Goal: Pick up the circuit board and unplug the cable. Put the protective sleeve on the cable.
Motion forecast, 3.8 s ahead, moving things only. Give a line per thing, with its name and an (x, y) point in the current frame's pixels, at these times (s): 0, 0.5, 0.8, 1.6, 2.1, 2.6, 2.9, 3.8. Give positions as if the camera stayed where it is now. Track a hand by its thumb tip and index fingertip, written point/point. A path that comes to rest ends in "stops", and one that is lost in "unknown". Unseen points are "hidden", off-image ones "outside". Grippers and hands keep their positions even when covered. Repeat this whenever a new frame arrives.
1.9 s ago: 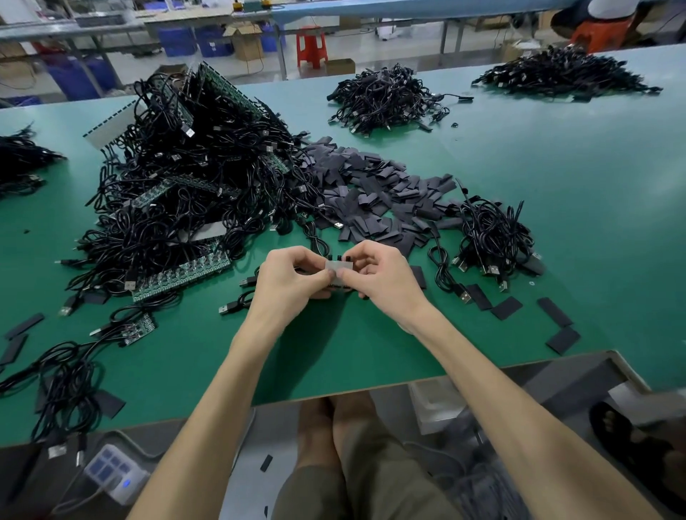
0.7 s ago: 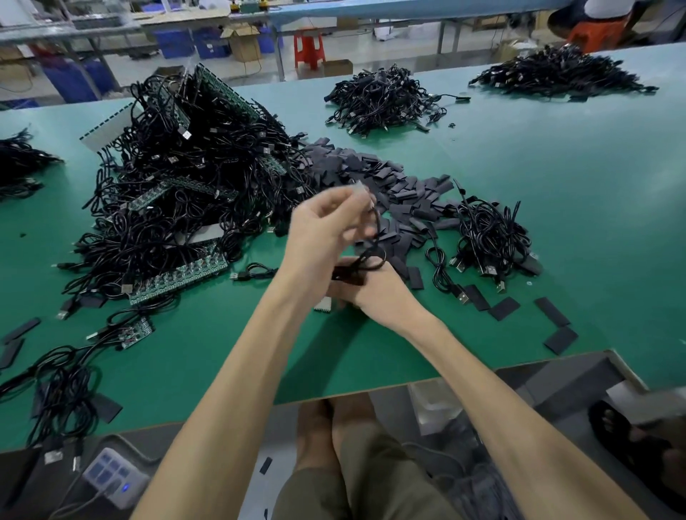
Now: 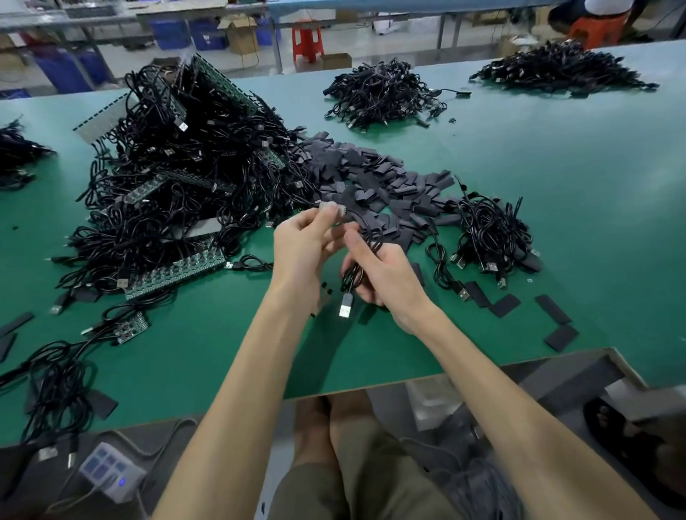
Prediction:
black USB cable with small circuit board: (356, 270) (351, 266) (325, 262) (294, 323) (297, 322) (295, 326) stops
flat dark gray protective sleeve: hidden hidden hidden (387, 251) (363, 249) (356, 254) (354, 246) (362, 244)
left hand: (334, 210)/(340, 217) (309, 236)/(308, 240) (284, 225)/(285, 226) (333, 247)/(340, 262) (335, 250)/(338, 265) (337, 253)/(336, 272) (335, 251)/(337, 270) (332, 255)/(342, 265)
right hand: (349, 230)/(343, 272) (365, 222)/(358, 234) (386, 229)/(388, 221) (366, 247)/(370, 246) (350, 251)/(352, 244) (339, 260)/(342, 248) (346, 254)/(347, 244) (355, 250)/(354, 247)

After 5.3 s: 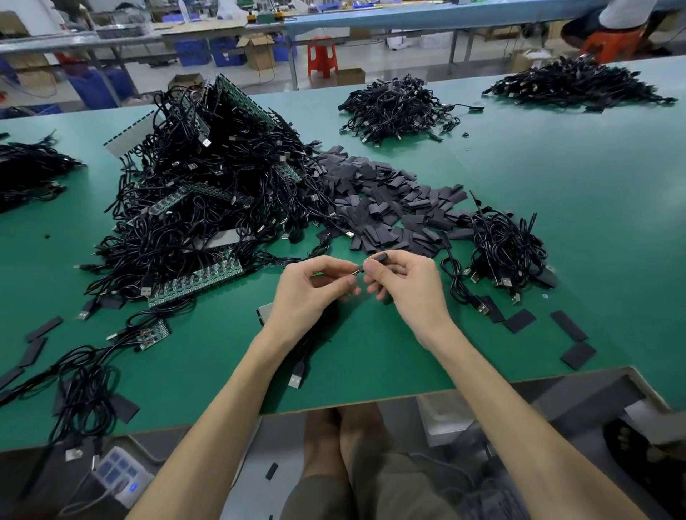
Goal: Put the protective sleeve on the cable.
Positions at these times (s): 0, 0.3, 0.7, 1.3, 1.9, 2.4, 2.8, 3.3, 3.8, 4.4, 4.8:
black USB cable with small circuit board: (318, 327) (319, 323) (319, 324) (319, 324) (319, 325) (318, 326) (329, 320) (353, 314) (330, 332) (316, 339) (314, 342)
flat dark gray protective sleeve: (376, 261) (373, 262) (369, 264) (366, 266) (365, 268) (362, 269) (368, 263) (386, 250) (366, 263) (380, 254) (391, 263)
left hand: (354, 280)/(355, 272) (352, 277)/(353, 270) (355, 279)/(354, 269) (354, 287)/(343, 275) (356, 288)/(343, 275) (354, 289)/(341, 275) (358, 272)/(355, 281) (367, 293)/(364, 281) (353, 273)/(358, 284) (342, 271)/(348, 294) (342, 261)/(345, 296)
right hand: (367, 264)/(366, 268) (365, 264)/(363, 272) (359, 267)/(357, 275) (354, 272)/(353, 278) (354, 274)/(352, 277) (353, 276)/(349, 279) (374, 252)/(360, 264) (397, 239)/(382, 248) (366, 262)/(356, 265) (387, 246)/(382, 250) (372, 254)/(364, 262)

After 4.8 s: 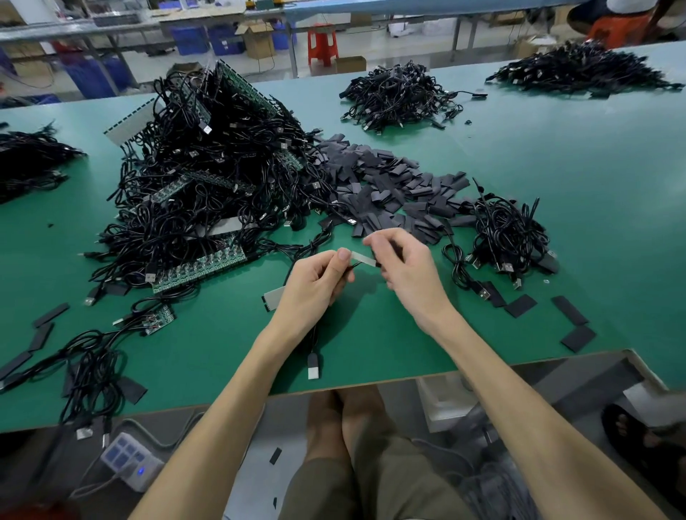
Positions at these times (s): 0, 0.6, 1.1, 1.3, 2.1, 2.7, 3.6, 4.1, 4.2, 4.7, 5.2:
flat dark gray protective sleeve: (393, 249) (386, 265) (395, 257) (404, 247) (397, 246) (382, 252) (381, 243) (378, 243) (376, 245) (368, 255) (375, 247)
left hand: (345, 247)/(348, 282) (347, 245)/(341, 281) (356, 258)/(361, 267) (348, 257)/(351, 271) (348, 259)/(351, 272) (342, 255)/(353, 272) (332, 250)/(344, 273) (335, 250)/(341, 278) (336, 250)/(342, 278) (343, 252)/(347, 280) (345, 261)/(341, 256)
right hand: (374, 240)/(367, 248) (353, 257)/(348, 255) (367, 243)/(369, 251) (384, 241)/(380, 229) (387, 252)/(391, 215) (376, 239)/(374, 248) (376, 245)/(373, 244) (374, 244)/(373, 241) (371, 246)/(369, 243) (360, 260)/(357, 255) (369, 248)/(368, 242)

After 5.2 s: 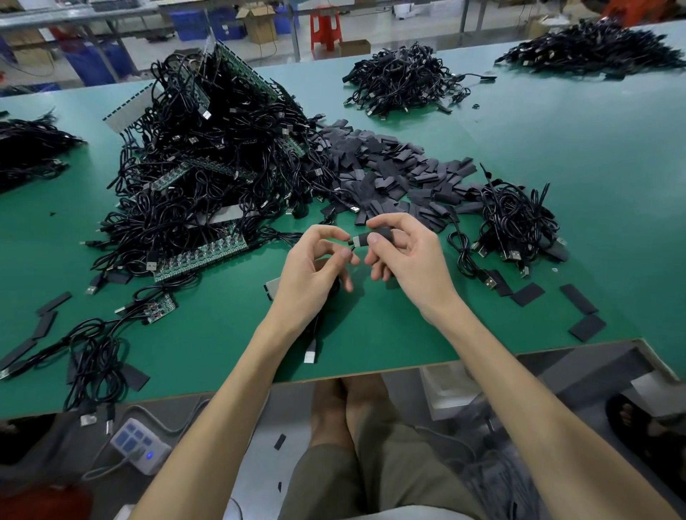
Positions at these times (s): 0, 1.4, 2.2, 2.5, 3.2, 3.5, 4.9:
left hand: (347, 250)/(343, 245) (352, 251)/(349, 258) (352, 250)/(350, 257) (346, 245)/(343, 254) (345, 248)/(346, 252) (347, 249)/(351, 258) (355, 259)/(357, 260)
right hand: (372, 237)/(370, 230) (367, 237)/(365, 240) (364, 239)/(365, 245) (363, 234)/(363, 254) (362, 244)/(360, 236) (360, 247)/(360, 238) (349, 260)/(356, 252)

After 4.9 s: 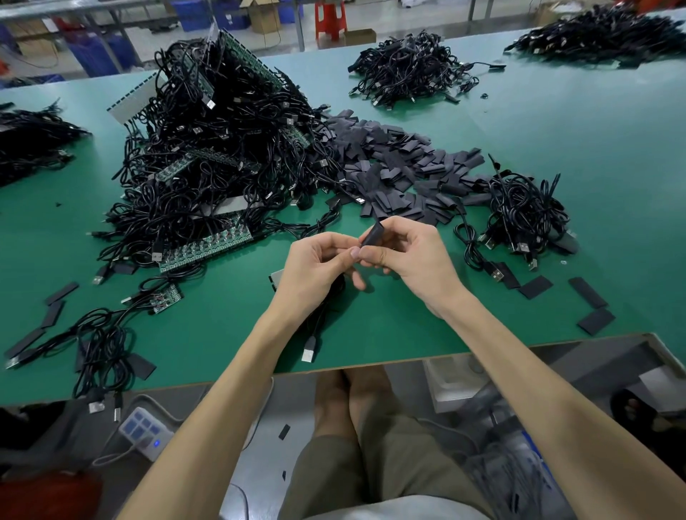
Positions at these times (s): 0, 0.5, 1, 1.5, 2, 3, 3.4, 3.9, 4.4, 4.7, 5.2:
black USB cable with small circuit board: (327, 302) (327, 301) (327, 301) (326, 300) (325, 298) (365, 270) (388, 220) (549, 224) stops
black USB cable with small circuit board: (327, 219) (327, 219) (327, 219) (327, 219) (327, 219) (327, 219) (327, 222) (328, 226) (328, 229) (345, 215) (347, 214)
black USB cable with small circuit board: (288, 228) (288, 228) (288, 228) (288, 228) (288, 228) (288, 228) (288, 228) (288, 228) (280, 231) (289, 240) (300, 238)
flat dark gray protective sleeve: (373, 235) (374, 237) (373, 241) (373, 238) (373, 241) (411, 211) hidden hidden hidden hidden hidden
left hand: (361, 251)/(363, 252) (358, 252)/(358, 249) (356, 254)/(356, 249) (354, 251)/(353, 251) (354, 252)/(353, 252) (379, 268)/(370, 246) (400, 185)/(399, 188) (388, 210)/(404, 198) (312, 268)/(305, 266) (353, 256)/(348, 240) (357, 257)/(361, 241)
right hand: (355, 252)/(362, 244) (357, 256)/(365, 247) (355, 259)/(364, 250) (361, 251)/(367, 237) (357, 254)/(365, 241) (404, 209)/(403, 221) (373, 240)/(369, 235) (369, 247)/(367, 242) (362, 250)/(360, 244) (356, 254)/(358, 244) (361, 248)/(364, 248)

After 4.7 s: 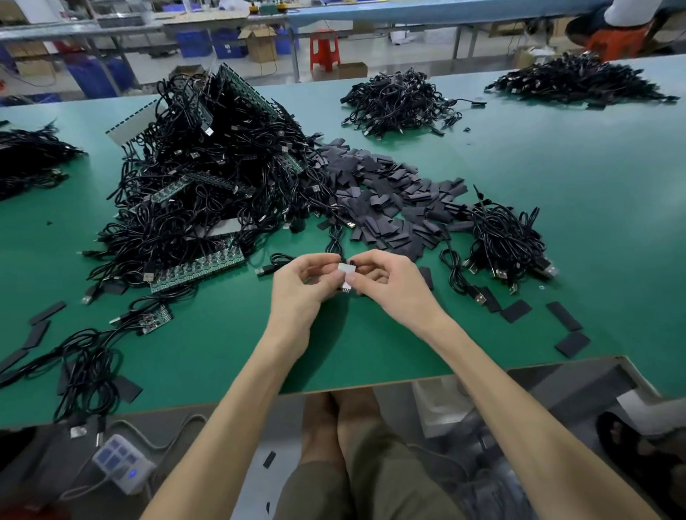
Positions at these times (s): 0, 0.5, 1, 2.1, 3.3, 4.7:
black USB cable with small circuit board: (336, 240) (337, 239) (336, 243) (345, 233) (367, 296) (357, 332)
black USB cable with small circuit board: (281, 262) (291, 260) (291, 261) (325, 272) (279, 252) (279, 252)
left hand: (343, 278)/(338, 262) (347, 279)/(351, 264) (347, 283)/(348, 272) (353, 182)/(352, 171) (343, 238)/(342, 252) (353, 259)/(347, 257)
right hand: (345, 276)/(347, 266) (350, 270)/(353, 271) (353, 275)/(357, 275) (340, 281)/(338, 277) (344, 269)/(355, 231) (386, 266)/(391, 242)

